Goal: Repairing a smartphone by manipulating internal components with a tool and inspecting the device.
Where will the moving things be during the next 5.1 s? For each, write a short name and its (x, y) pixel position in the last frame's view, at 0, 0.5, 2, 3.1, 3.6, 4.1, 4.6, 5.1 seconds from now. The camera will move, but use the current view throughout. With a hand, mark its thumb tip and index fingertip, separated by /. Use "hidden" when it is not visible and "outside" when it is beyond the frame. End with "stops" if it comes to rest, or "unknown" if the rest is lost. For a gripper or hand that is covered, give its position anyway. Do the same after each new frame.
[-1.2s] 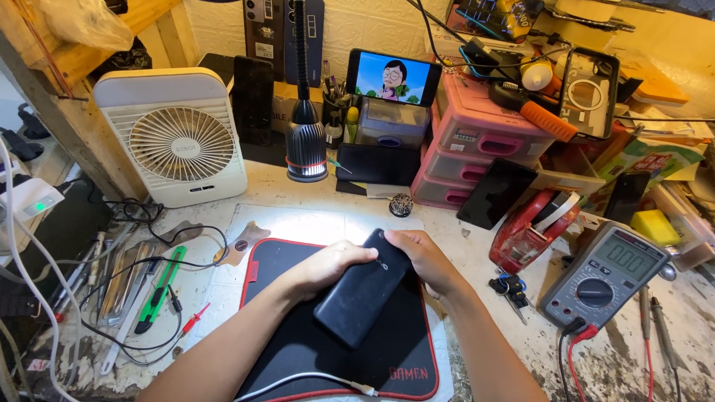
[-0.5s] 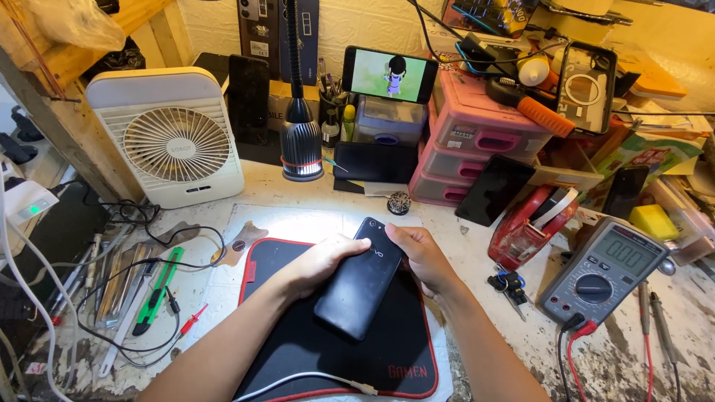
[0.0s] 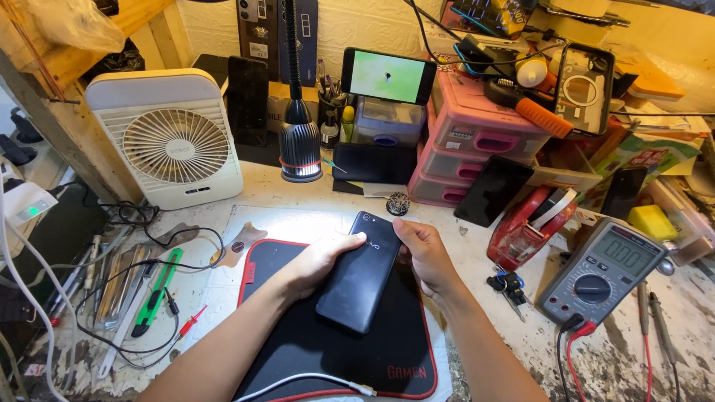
black Vivo smartphone: (360, 272) (360, 264) (353, 251) (345, 241) (342, 234) (343, 221) (361, 236) (368, 239)
left hand: (371, 231)/(365, 253) (370, 224)/(372, 242) (353, 218)/(365, 231) (338, 215)/(353, 216) (325, 206)/(341, 220) (328, 203)/(339, 219) (362, 243)/(369, 226) (364, 247)/(373, 236)
right hand: (391, 217)/(397, 246) (380, 221)/(388, 254) (366, 241)/(386, 278) (356, 251)/(372, 287) (352, 261)/(368, 288) (359, 231)/(358, 259) (370, 238)/(386, 201) (385, 238)/(384, 219)

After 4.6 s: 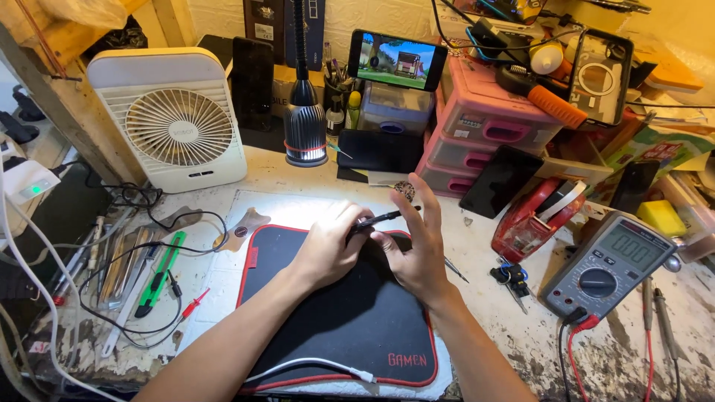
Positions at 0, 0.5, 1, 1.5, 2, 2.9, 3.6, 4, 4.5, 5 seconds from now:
black Vivo smartphone: (366, 224) (373, 228) (373, 231) (373, 227) (374, 225) (380, 233) (377, 234) (372, 236) (370, 237) (364, 239)
left hand: (367, 232)/(375, 215) (369, 236)/(378, 225) (370, 238)/(379, 227) (371, 233)/(378, 224) (375, 231)/(379, 223) (368, 230)/(375, 219) (375, 240)/(375, 243) (364, 235)/(370, 236) (366, 234)/(377, 236) (305, 170)/(331, 162)
right hand: (376, 227)/(393, 189) (391, 227)/(390, 208) (395, 226)/(385, 226) (407, 221)/(388, 213) (407, 219)/(393, 206) (403, 222)/(407, 207) (382, 227)/(375, 236) (383, 226)/(379, 240) (382, 226)/(378, 240) (375, 237)/(373, 241)

